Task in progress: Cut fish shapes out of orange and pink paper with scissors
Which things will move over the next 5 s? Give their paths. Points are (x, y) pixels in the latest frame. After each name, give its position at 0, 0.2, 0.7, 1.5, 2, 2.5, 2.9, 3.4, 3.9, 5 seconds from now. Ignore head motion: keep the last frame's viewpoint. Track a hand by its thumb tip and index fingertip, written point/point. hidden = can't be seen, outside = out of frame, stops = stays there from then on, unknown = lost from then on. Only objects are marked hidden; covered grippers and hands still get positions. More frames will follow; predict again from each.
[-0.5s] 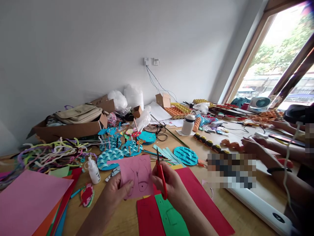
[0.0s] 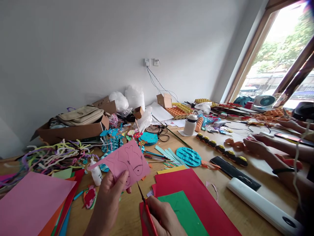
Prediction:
red-handled scissors: (147, 210) (144, 209) (143, 211) (144, 207) (145, 207) (145, 205) (145, 203) (145, 202) (146, 201) (150, 202)
pink paper with fish outline and thin protruding strip: (125, 165) (123, 166) (119, 166) (124, 169) (125, 169) (126, 170) (130, 171) (130, 173) (133, 176) (136, 183)
left hand: (129, 170)/(126, 171) (128, 173)/(125, 172) (123, 171)/(119, 175) (131, 173)/(130, 176) (133, 174)/(131, 182) (132, 175)/(129, 182) (136, 176)/(132, 185) (137, 177)/(133, 183) (138, 180)/(133, 186) (139, 182)/(139, 181)
right hand: (140, 208)/(151, 219) (135, 205)/(147, 218) (136, 212)/(148, 223) (134, 208)/(148, 218) (136, 205)/(150, 218) (139, 200)/(143, 221) (139, 196)/(142, 216) (138, 200)/(146, 216) (143, 199)/(149, 214) (146, 199)/(151, 214)

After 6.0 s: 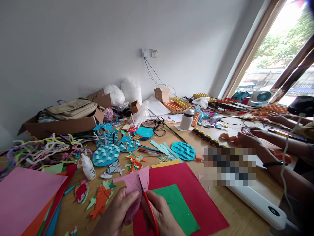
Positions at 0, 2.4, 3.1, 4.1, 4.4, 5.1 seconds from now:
red-handled scissors: (148, 203) (141, 185) (155, 184) (125, 163) (132, 158) (120, 171)
pink paper with fish outline and thin protruding strip: (132, 188) hidden hidden (95, 166) (88, 163) hidden
small pink paper piece with fish outline: hidden (132, 185) (152, 196) (132, 209) stops
right hand: (142, 196)/(142, 213) (140, 194)/(144, 189) (159, 192)/(160, 189) (109, 174)/(119, 167) (116, 165)/(123, 162) (109, 171)/(114, 174)

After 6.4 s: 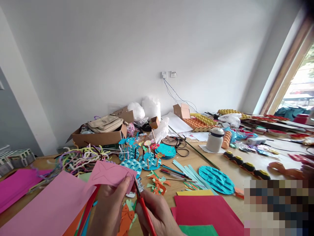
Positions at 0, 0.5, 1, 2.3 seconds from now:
right hand: (135, 206)/(142, 215) (134, 203)/(143, 215) (133, 202)/(145, 215) (133, 199)/(144, 214)

